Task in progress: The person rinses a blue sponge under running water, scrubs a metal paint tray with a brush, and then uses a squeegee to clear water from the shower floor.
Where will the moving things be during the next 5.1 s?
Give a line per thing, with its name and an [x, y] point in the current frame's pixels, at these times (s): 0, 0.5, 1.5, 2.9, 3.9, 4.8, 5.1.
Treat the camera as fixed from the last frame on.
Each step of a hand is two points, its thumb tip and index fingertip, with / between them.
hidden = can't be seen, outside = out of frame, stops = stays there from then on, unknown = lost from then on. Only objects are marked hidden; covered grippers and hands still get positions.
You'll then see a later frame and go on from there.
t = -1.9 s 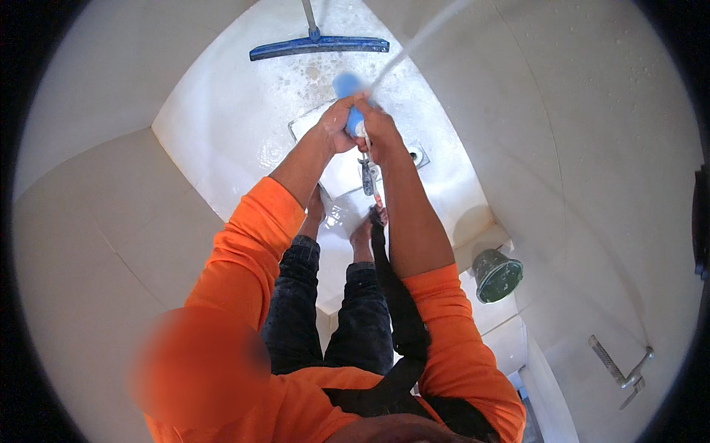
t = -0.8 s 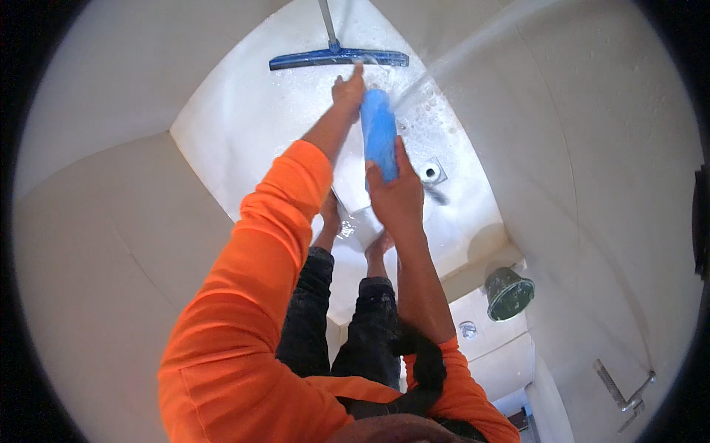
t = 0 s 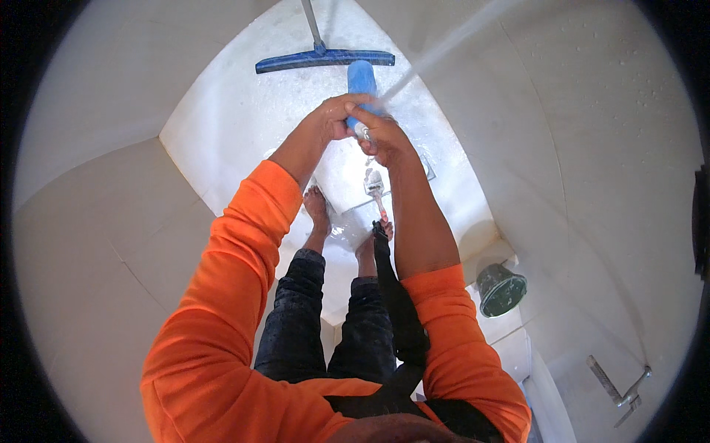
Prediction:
blue paint roller: [362, 96] [362, 116] [343, 100] [356, 121] [367, 100] [352, 142] [367, 123]
left hand: [371, 94]/[375, 103] [376, 98]/[366, 98] [357, 88]/[367, 95] [356, 84]/[352, 89] [389, 104]/[385, 111] [335, 90]/[328, 89] [357, 72]/[343, 83]
right hand: [353, 104]/[356, 110] [350, 159]/[375, 120] [378, 111]/[381, 103] [351, 157]/[356, 156] [361, 140]/[378, 124] [347, 187]/[364, 162] [363, 169]/[387, 133]

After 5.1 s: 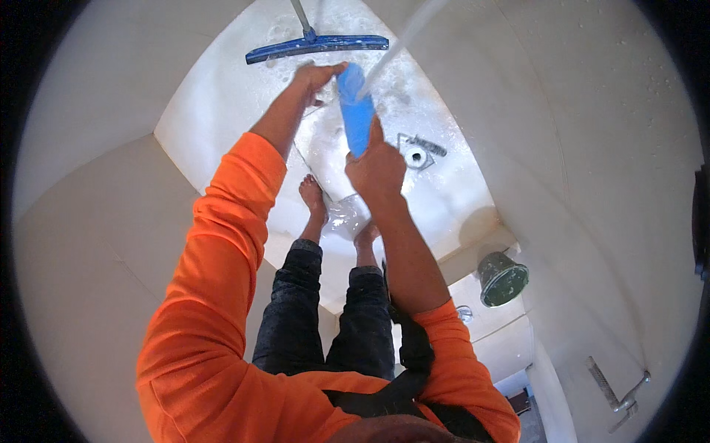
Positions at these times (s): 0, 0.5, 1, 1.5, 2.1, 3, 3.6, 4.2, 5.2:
blue paint roller: [356, 111] [339, 79] [350, 92] [347, 117] [343, 96] [352, 135] [328, 94] [347, 102] [346, 127]
left hand: [344, 58]/[331, 69] [346, 67]/[358, 73] [360, 84]/[363, 89] [346, 61]/[348, 69] [360, 95]/[367, 103] [344, 78]/[350, 85] [343, 83]/[348, 93] [365, 95]/[365, 99] [361, 110]/[357, 118]
right hand: [351, 159]/[376, 120] [333, 111]/[357, 95] [335, 120]/[349, 112] [344, 156]/[359, 133] [338, 126]/[355, 114] [347, 175]/[362, 148] [319, 133]/[344, 105] [341, 129]/[346, 128] [342, 169]/[363, 134]

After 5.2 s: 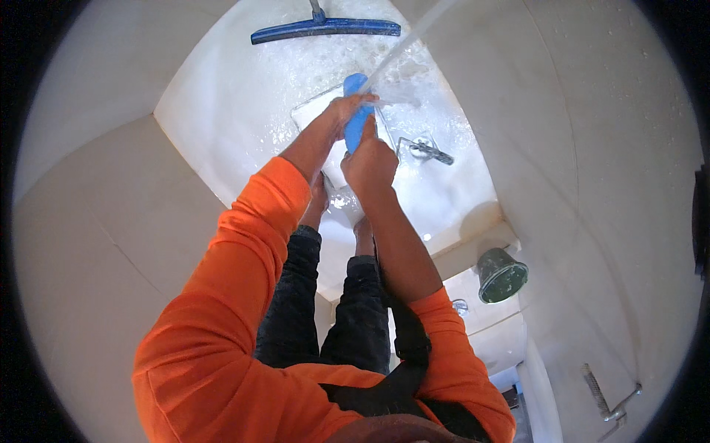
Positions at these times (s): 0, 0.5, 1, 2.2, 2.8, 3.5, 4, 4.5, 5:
blue paint roller: [357, 113] [362, 77] [361, 89] [350, 77] [348, 73] [359, 104] [372, 66] [365, 68] [367, 92]
left hand: [374, 97]/[368, 104] [371, 77]/[377, 85] [370, 81]/[368, 83] [362, 78]/[373, 88] [370, 52]/[370, 62] [346, 47]/[358, 54] [383, 67]/[386, 84] [385, 64]/[384, 74] [366, 62]/[368, 65]
right hand: [351, 156]/[375, 121] [357, 92]/[359, 94] [350, 122]/[370, 99] [346, 96]/[364, 88] [347, 107]/[362, 98] [352, 144]/[357, 141] [357, 85]/[376, 81] [359, 96]/[373, 83] [354, 129]/[364, 120]

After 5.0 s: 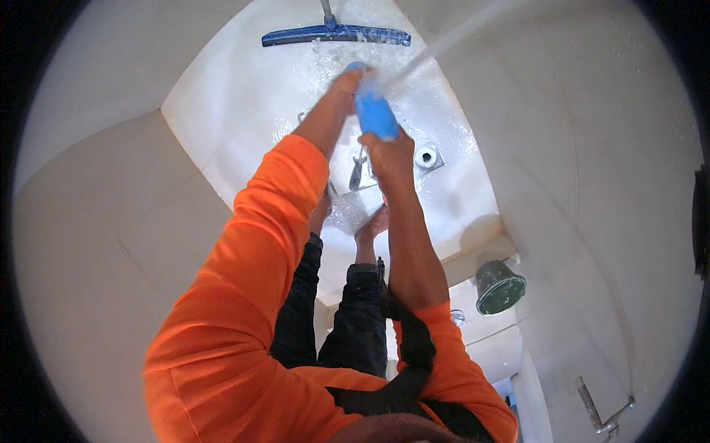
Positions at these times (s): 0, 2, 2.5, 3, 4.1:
blue paint roller: [372, 104] [352, 80] [363, 93] [366, 99] [322, 127]
left hand: [371, 73]/[373, 76] [340, 62]/[365, 73] [366, 69]/[374, 81] [375, 87]/[384, 95] [332, 142]/[332, 125]
right hand: [359, 141]/[368, 132] [381, 79]/[360, 104] [365, 100]/[367, 109] [364, 115]/[379, 105] [362, 117]/[353, 96]

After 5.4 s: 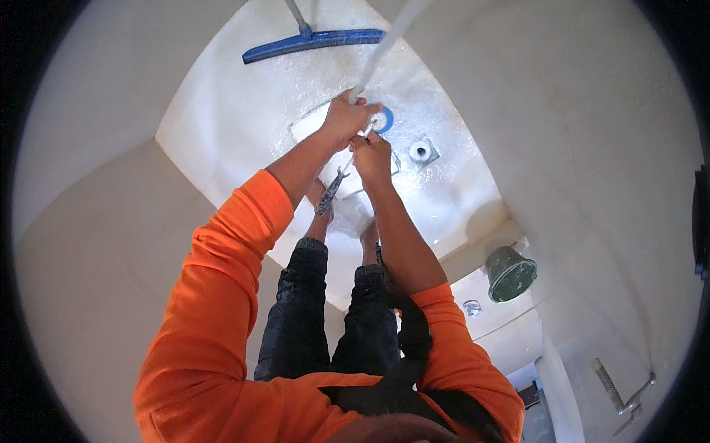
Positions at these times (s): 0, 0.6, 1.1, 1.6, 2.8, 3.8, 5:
blue paint roller: [368, 115] [353, 100] [343, 91] [340, 83] [350, 114] [358, 108] [369, 181]
left hand: [377, 106]/[363, 98] [359, 85]/[365, 94] [339, 80]/[349, 90] [356, 89]/[365, 93] [343, 158]/[336, 146] [350, 103]/[363, 113] [331, 206]/[329, 184]
right hand: [352, 139]/[353, 142] [355, 165]/[358, 140] [376, 114]/[384, 99] [379, 95]/[381, 94] [354, 79]/[353, 85] [377, 133]/[378, 123] [369, 196]/[358, 169]

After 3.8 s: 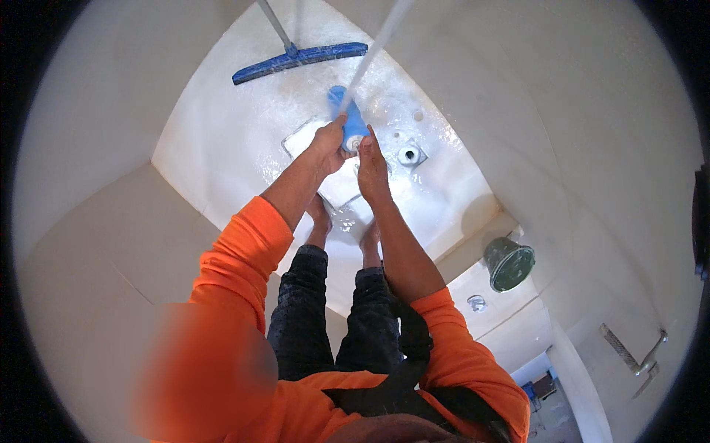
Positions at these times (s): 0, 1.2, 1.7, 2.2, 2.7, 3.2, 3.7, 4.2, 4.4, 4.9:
blue paint roller: [347, 117] [371, 185] [377, 201] [389, 206] [452, 237] [456, 255] [457, 333] [521, 293] [518, 282] [518, 271]
left hand: [340, 114]/[353, 122] [330, 207]/[327, 187] [322, 223]/[332, 186] [324, 224]/[347, 185] [410, 285]/[418, 260] [422, 231]/[448, 218] [349, 247]/[361, 229] [328, 239]/[330, 218] [294, 245]/[294, 223] [287, 254]/[286, 235]
right hand: [366, 138]/[367, 130] [365, 196]/[352, 172] [383, 203]/[370, 186] [403, 207]/[393, 188] [381, 238]/[414, 208] [399, 285]/[393, 285] [408, 332]/[397, 334] [488, 296]/[481, 297] [486, 286]/[482, 287] [486, 282]/[483, 286]

